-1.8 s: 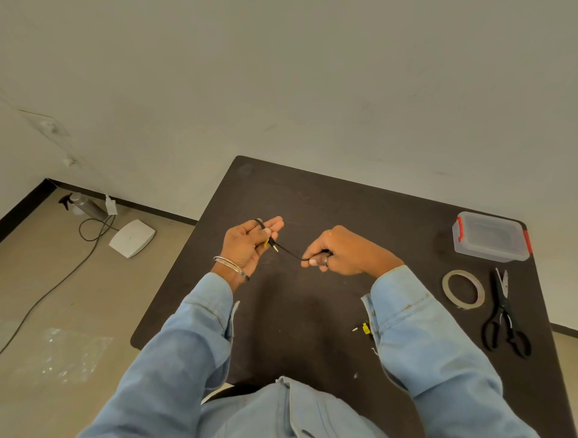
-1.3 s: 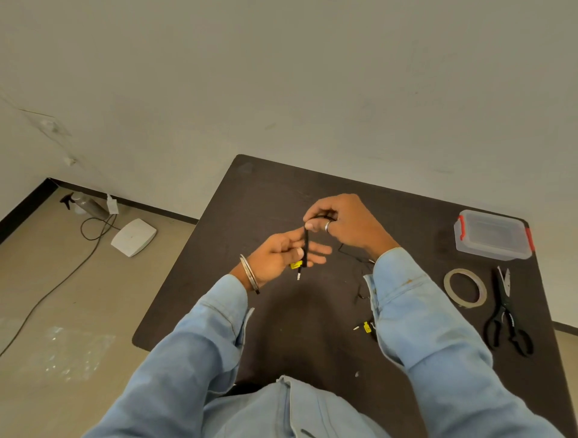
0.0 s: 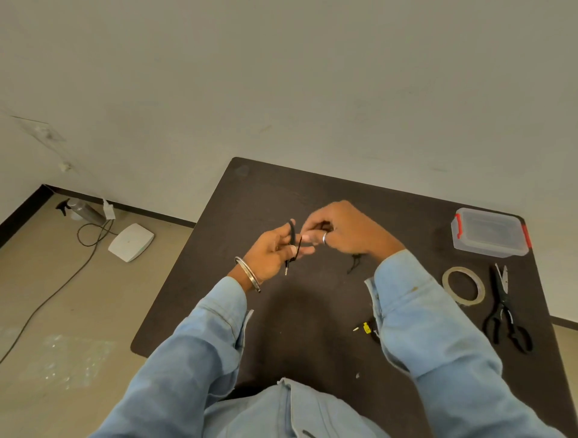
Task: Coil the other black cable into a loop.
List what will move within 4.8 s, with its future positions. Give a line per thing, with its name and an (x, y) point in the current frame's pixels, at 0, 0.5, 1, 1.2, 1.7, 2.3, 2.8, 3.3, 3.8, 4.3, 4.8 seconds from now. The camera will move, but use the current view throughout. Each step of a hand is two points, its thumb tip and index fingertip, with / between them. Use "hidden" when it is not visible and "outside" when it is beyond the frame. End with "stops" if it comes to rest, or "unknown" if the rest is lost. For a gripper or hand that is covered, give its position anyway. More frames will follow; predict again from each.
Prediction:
black cable with yellow tag: (294, 244) (283, 230) (292, 246) (302, 249) (278, 232) (298, 265) (306, 269) (302, 262) stops
left hand: (296, 249)/(306, 227) (279, 219)/(289, 206) (291, 242)/(298, 240) (304, 236)/(320, 242) (276, 221)/(286, 211) (303, 255)/(316, 265) (306, 257)/(316, 270) (298, 249)/(303, 258) (297, 251)/(291, 259) (297, 252)/(303, 247) (296, 254)/(298, 248)
right hand: (305, 236)/(301, 237) (303, 248)/(295, 247) (306, 245)/(297, 239) (312, 230)/(307, 219) (301, 264)/(289, 259) (316, 253)/(306, 259) (310, 243)/(298, 241) (304, 262)/(313, 240) (313, 259)/(301, 245) (311, 259)/(303, 253) (309, 253)/(307, 243)

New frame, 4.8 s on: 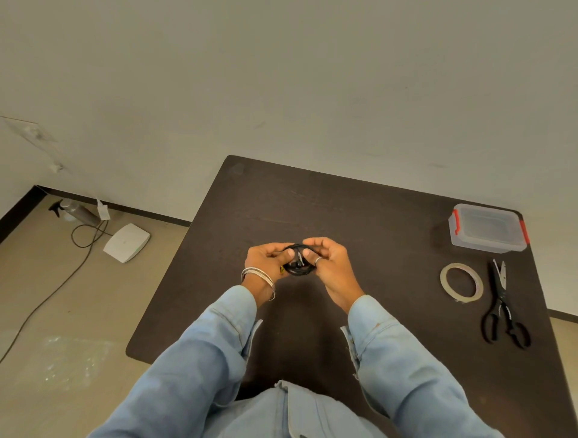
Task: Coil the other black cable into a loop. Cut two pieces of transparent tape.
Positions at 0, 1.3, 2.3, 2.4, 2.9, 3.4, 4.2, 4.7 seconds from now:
black cable with yellow tag: (299, 259) (297, 273) (314, 309) (318, 308) (320, 306) (316, 303) stops
left hand: (292, 254)/(294, 248) (288, 271)/(298, 258) (305, 307)/(307, 296) (311, 306)/(310, 296) (309, 292)/(308, 286) (307, 277)/(311, 276) (443, 303)/(446, 301) (462, 294)/(449, 284)
right hand: (305, 253)/(303, 243) (317, 272)/(311, 262) (327, 304)/(327, 301) (331, 305)/(331, 302) (331, 309)/(334, 289) (367, 295)/(363, 281) (482, 303)/(475, 291) (470, 297)/(462, 291)

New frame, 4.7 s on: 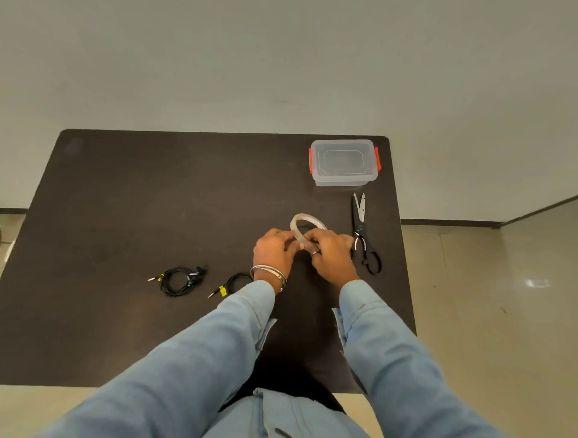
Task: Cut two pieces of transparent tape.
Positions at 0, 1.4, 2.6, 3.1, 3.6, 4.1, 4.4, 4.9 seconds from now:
roll of transparent tape: (309, 230) (238, 243) (283, 236) (277, 241) stops
black-handled scissors: (361, 233) (361, 233) (361, 233) (359, 233) (338, 227) (298, 249) (286, 241) (277, 235)
left hand: (299, 239)/(293, 231) (210, 241)/(212, 248) (222, 244)/(225, 242) (224, 250)/(226, 247) (227, 247)/(228, 244) (225, 241)/(226, 240) (225, 243)/(227, 242) (224, 246)/(227, 244)
right hand: (310, 241)/(305, 236) (240, 245)/(237, 243) (272, 262)/(280, 251) (350, 259)/(370, 261) (331, 248)/(347, 252) (303, 276)/(325, 240) (304, 252)/(308, 219) (294, 235)/(291, 207)

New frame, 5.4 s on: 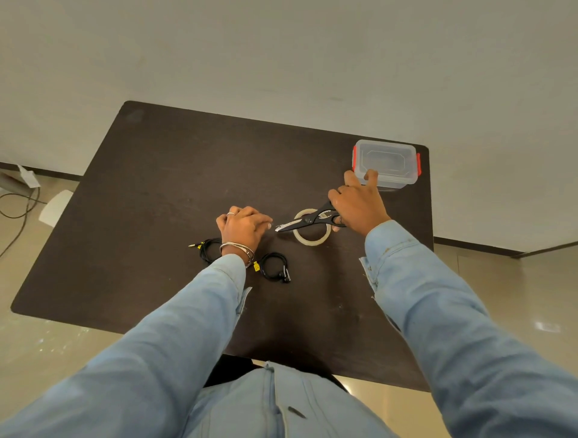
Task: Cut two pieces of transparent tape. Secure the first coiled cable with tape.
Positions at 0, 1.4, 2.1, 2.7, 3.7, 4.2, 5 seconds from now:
black-handled scissors: (314, 219) (315, 222) (316, 221) (328, 190) (363, 231) (363, 236) (363, 236)
piece of transparent tape: hidden (260, 231) (285, 267) (290, 264) (293, 237) (251, 229) (207, 223)
left hand: (266, 221)/(268, 220) (256, 229)/(251, 232) (284, 265)/(280, 263) (290, 260)/(299, 233) (294, 235)/(288, 235) (249, 228)/(246, 230) (202, 219)/(204, 221)
right hand: (337, 212)/(336, 195) (331, 243)/(341, 212) (319, 243)/(338, 220) (331, 219)/(346, 202) (359, 244)/(368, 243) (253, 229)/(254, 220) (209, 226)/(210, 224)

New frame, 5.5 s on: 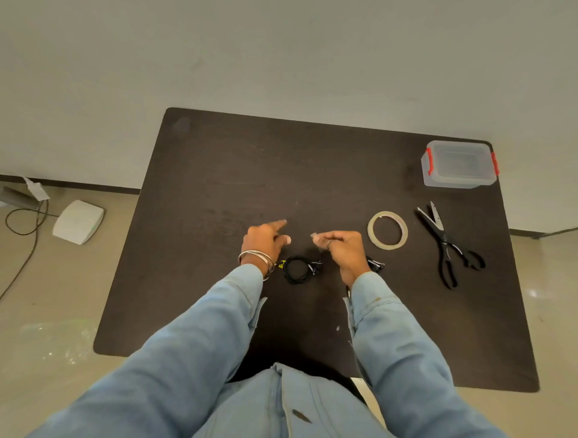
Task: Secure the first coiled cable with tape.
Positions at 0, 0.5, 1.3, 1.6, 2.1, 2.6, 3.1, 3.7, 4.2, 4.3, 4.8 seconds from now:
black cable with yellow tag: (298, 269) (300, 270) (317, 253) (323, 250) (330, 246) (334, 245) (337, 248) (337, 247) (342, 245) (341, 244) (335, 252)
piece of transparent tape: (314, 236) (315, 240) (315, 234) (323, 238) (328, 235) (333, 225) (332, 232) (328, 222) (338, 235) (338, 235) (329, 244)
left hand: (288, 237)/(283, 221) (294, 257)/(289, 251) (315, 247)/(314, 236) (322, 247)/(319, 231) (322, 241)/(326, 229) (327, 236)/(331, 223) (331, 238)/(324, 215) (326, 235)/(316, 224) (338, 236)/(340, 226) (338, 235)/(339, 226) (324, 240)/(324, 248)
right hand: (314, 239)/(312, 236) (317, 245)/(313, 234) (322, 243)/(325, 208) (328, 238)/(336, 207) (336, 230)/(333, 225) (331, 225)/(329, 224) (334, 231)/(332, 224) (343, 241)/(348, 209) (347, 235)/(337, 231) (349, 238)/(340, 231) (347, 241)/(334, 226)

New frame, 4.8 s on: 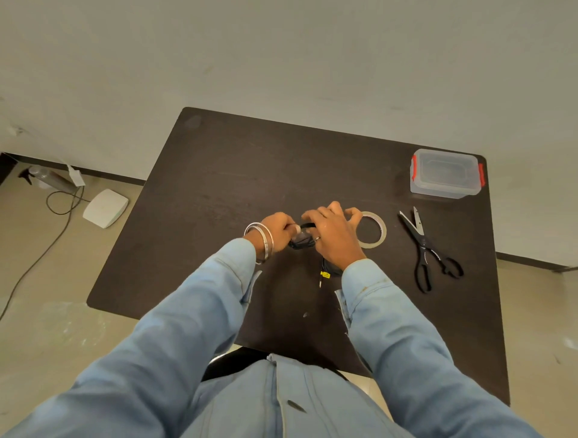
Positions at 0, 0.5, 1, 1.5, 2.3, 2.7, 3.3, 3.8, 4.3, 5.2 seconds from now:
black cable with yellow tag: (303, 237) (296, 233) (290, 231) (292, 243) (301, 233) (291, 224) (285, 229) (287, 236) (286, 257) (271, 249)
piece of transparent tape: (299, 229) (295, 222) (293, 219) (295, 231) (301, 221) (287, 215) (285, 217) (288, 223) (286, 247) (271, 237)
left hand: (295, 226)/(295, 233) (291, 221)/(296, 225) (294, 219)/(293, 225) (290, 232)/(291, 229) (287, 213)/(298, 208) (280, 212)/(282, 213) (280, 220)/(284, 223) (286, 227)/(288, 224) (282, 250)/(287, 245) (258, 242)/(261, 238)
right hand: (315, 228)/(304, 213) (297, 226)/(301, 215) (308, 225)/(311, 228) (306, 221)/(303, 223) (298, 221)/(293, 227) (308, 206)/(309, 199) (296, 222)/(284, 208) (293, 221)/(289, 219) (290, 253)/(288, 247) (285, 238)/(281, 236)

